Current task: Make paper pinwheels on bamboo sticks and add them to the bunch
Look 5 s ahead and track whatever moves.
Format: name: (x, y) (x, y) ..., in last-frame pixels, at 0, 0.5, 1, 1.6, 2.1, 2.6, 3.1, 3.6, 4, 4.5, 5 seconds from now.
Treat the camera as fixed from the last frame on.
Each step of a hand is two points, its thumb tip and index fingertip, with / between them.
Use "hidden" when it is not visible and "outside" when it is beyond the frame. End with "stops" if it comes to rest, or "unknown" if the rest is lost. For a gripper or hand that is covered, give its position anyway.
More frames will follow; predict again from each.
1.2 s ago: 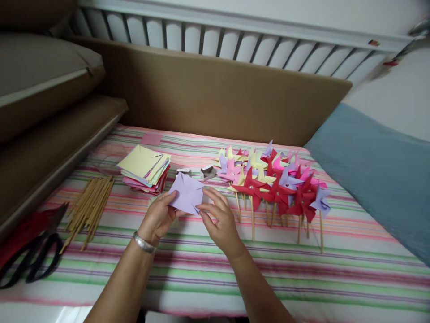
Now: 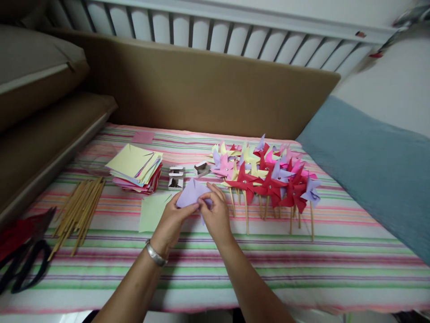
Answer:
lavender pinwheel paper: (193, 196) (193, 200) (200, 204) (202, 205) (195, 203) (176, 196) (178, 197) (189, 199) (189, 202) stops
left hand: (200, 203)/(196, 190) (196, 203)/(189, 190) (199, 208)/(194, 194) (199, 203)/(198, 197) (197, 202)/(196, 200) (177, 194)/(176, 194) (179, 195)/(178, 196) (191, 202)/(190, 203) (194, 205)/(195, 204) (193, 208)/(194, 207) (193, 208)/(193, 212)
right hand: (202, 200)/(199, 200) (201, 200)/(200, 199) (206, 203)/(207, 188) (203, 201)/(204, 187) (199, 200)/(202, 187) (194, 215)/(186, 205) (194, 211)/(188, 211) (195, 206)/(192, 207) stops

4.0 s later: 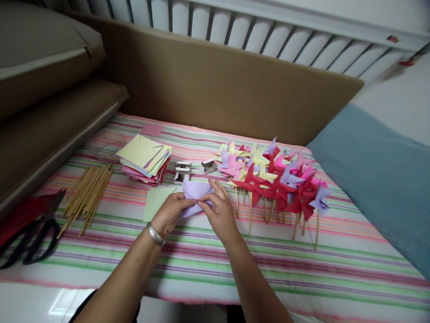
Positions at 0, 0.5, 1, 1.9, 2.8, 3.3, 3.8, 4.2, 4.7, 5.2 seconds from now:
lavender pinwheel paper: (195, 197) (196, 199) (197, 199) (204, 211) (203, 199) (183, 191) (185, 192) (194, 198) stops
left hand: (201, 201)/(201, 200) (200, 203)/(200, 202) (200, 204)/(198, 207) (202, 217)/(202, 217) (206, 198)/(206, 194) (183, 188)/(181, 188) (187, 191)/(185, 190) (198, 199)/(197, 196) stops
right hand: (201, 201)/(199, 202) (201, 202)/(198, 203) (202, 203)/(199, 204) (206, 215)/(200, 190) (205, 197)/(209, 183) (201, 206)/(196, 193) (200, 204)/(194, 205) (200, 201)/(198, 203) (200, 201)/(199, 202) (201, 200)/(201, 199)

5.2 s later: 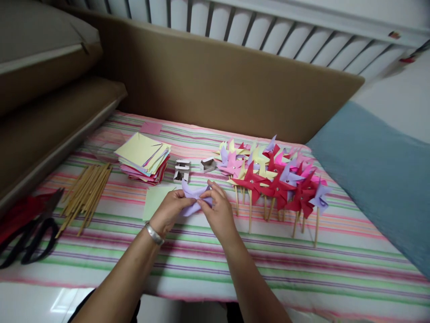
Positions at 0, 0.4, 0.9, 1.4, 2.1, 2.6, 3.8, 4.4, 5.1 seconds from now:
lavender pinwheel paper: (196, 199) (202, 206) (204, 209) (205, 199) (179, 189) (180, 192) (181, 190) (181, 192) (193, 199)
left hand: (199, 199)/(200, 195) (201, 212)/(202, 212) (202, 212)/(197, 213) (208, 200)/(207, 194) (180, 185)/(178, 187) (181, 188)/(179, 189) (182, 189)/(181, 188) (182, 190)/(181, 188) (198, 199)/(197, 196)
right hand: (201, 199)/(201, 198) (206, 209)/(201, 188) (208, 211)/(201, 188) (209, 196)/(213, 179) (202, 207)/(191, 197) (198, 204)/(191, 201) (199, 202)/(195, 200) stops

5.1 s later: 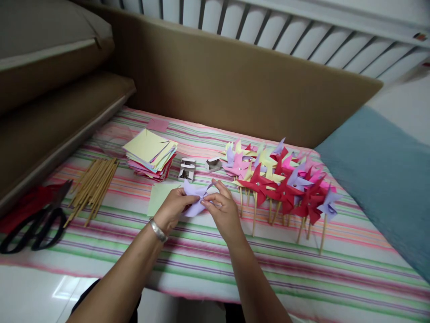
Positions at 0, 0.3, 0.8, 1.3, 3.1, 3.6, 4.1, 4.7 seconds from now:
lavender pinwheel paper: (198, 197) (197, 198) (198, 200) (200, 200) (167, 174) (168, 173) (157, 167) (149, 165)
left hand: (203, 198)/(202, 195) (203, 198)/(203, 195) (206, 199)/(206, 194) (205, 200)/(206, 194) (167, 171)/(172, 167) (168, 170)/(171, 164) (158, 166)/(160, 162) (150, 164)/(148, 164)

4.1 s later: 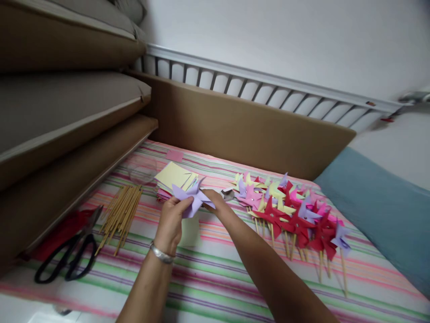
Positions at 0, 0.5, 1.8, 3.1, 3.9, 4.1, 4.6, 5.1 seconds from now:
lavender pinwheel paper: (193, 197) (188, 196) (207, 215) (223, 221) stops
small metal pin: hidden hidden (235, 243) (227, 223) stops
left hand: (196, 197)/(194, 192) (190, 195)/(186, 195) (209, 216)/(206, 215) (229, 220)/(228, 215) stops

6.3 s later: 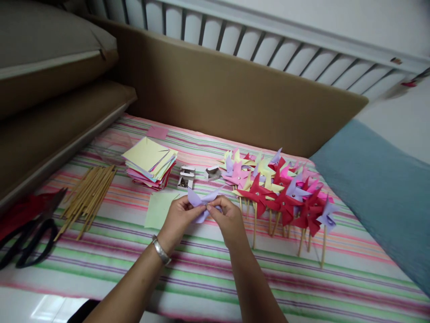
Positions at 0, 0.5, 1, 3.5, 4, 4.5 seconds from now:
lavender pinwheel paper: (203, 205) (203, 206) (202, 206) (90, 160) (134, 173) (157, 194)
small metal pin: (206, 206) (206, 207) (206, 206) hidden (134, 190) hidden
bamboo stick: hidden hidden hidden hidden (69, 169) (158, 162)
left hand: (208, 206)/(207, 201) (207, 207)/(206, 202) (208, 207)/(207, 201) (97, 164)/(86, 169) (136, 172)/(135, 161) (157, 195)/(157, 188)

